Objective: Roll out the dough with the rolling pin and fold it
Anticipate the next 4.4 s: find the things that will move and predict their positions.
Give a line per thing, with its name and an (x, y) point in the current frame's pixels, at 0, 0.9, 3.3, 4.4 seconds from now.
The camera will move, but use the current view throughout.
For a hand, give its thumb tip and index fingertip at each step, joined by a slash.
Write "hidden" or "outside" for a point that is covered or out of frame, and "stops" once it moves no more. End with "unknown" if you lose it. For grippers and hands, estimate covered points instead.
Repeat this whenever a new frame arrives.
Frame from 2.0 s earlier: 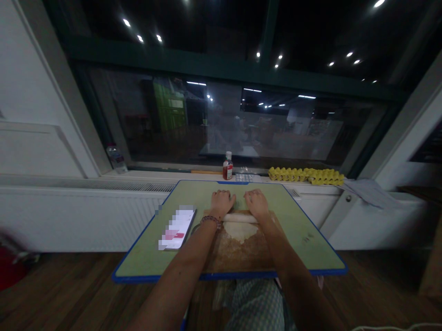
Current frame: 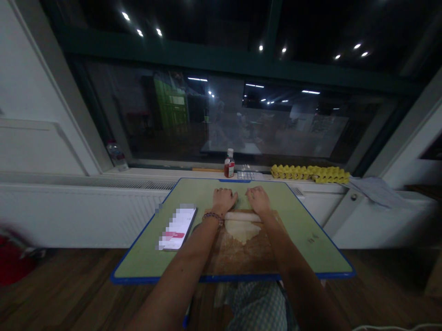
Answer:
wooden rolling pin: (242, 217) (242, 219) (243, 235) (247, 253)
left hand: (236, 193)/(231, 198) (235, 199)/(231, 203) (242, 244)/(243, 226) (230, 281)/(236, 254)
right hand: (248, 189)/(248, 195) (252, 196)/(253, 201) (253, 224)/(251, 219) (260, 259)/(256, 244)

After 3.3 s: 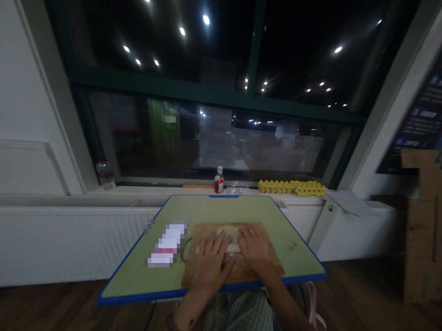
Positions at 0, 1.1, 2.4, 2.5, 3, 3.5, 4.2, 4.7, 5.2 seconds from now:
wooden rolling pin: (232, 248) (235, 264) (255, 222) (258, 221) (259, 223) (258, 222) (258, 222) (257, 223) (246, 225)
flattened piece of dough: (231, 237) (231, 237) (231, 237) (233, 238) (233, 239) (232, 241) (227, 248) stops
left hand: (231, 256)/(231, 239) (219, 295)/(225, 266) (230, 254)/(228, 238) (230, 247)/(227, 234) (236, 244)/(229, 225) (230, 242)/(224, 229) (217, 239)/(216, 236) (219, 242)/(222, 237) (213, 240)/(212, 230)
right hand: (241, 237)/(239, 232) (247, 269)/(243, 256) (253, 226)/(253, 233) (253, 228)/(255, 232) (253, 227)/(255, 231) (252, 227)/(253, 229) unknown

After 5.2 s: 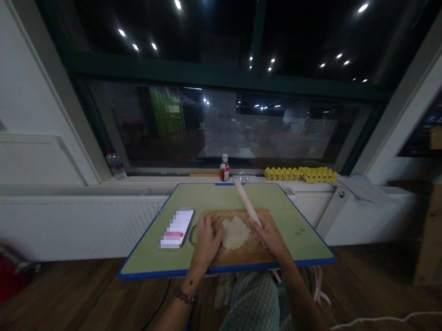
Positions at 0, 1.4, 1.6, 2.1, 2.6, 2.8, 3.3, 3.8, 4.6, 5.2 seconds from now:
wooden rolling pin: (251, 211) (241, 237) (241, 236) (240, 236) (239, 242) (239, 241) (240, 243) (239, 237) (242, 228) (241, 233)
left hand: (219, 225)/(218, 216) (226, 228)/(225, 232) (226, 228)/(224, 229) (216, 227)/(216, 220) (216, 241)/(214, 227) (218, 241)/(216, 227) (219, 242)/(219, 230) (223, 226)/(222, 223) (229, 218)/(224, 214) (229, 224)/(226, 218)
right hand: (250, 220)/(249, 220) (251, 222)/(249, 223) (253, 221)/(251, 218) (259, 226)/(253, 220) (261, 232)/(257, 224) (260, 231)/(255, 225) (261, 233)/(257, 223) (260, 229)/(255, 224) (253, 214)/(253, 209) (254, 224)/(253, 219)

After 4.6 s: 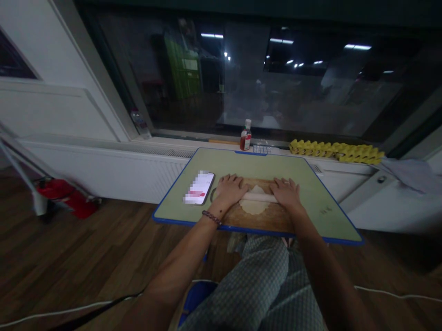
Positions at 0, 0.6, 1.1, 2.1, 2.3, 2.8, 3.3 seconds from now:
wooden rolling pin: (258, 197) (258, 201) (258, 207) (253, 215) (253, 215) (253, 213) (253, 207)
left hand: (247, 186)/(242, 182) (247, 191)/(244, 185) (253, 206)/(250, 193) (257, 231)/(259, 209) (254, 230)/(259, 208) (254, 231)/(258, 208) (250, 216)/(254, 196)
right hand: (272, 186)/(272, 181) (273, 195)/(271, 190) (272, 198)/(272, 190) (263, 219)/(262, 203) (258, 230)/(263, 209) (256, 229)/(261, 211) (256, 214)/(260, 199)

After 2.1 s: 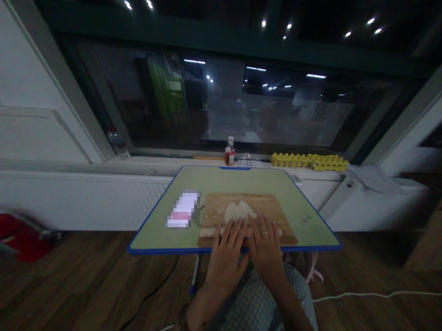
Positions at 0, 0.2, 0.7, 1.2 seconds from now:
left hand: (246, 250)/(247, 225) (244, 248)/(247, 225) (243, 250)/(245, 225) (238, 234)/(240, 213)
right hand: (251, 236)/(249, 219) (248, 248)/(250, 226) (245, 247)/(249, 227) (244, 231)/(247, 215)

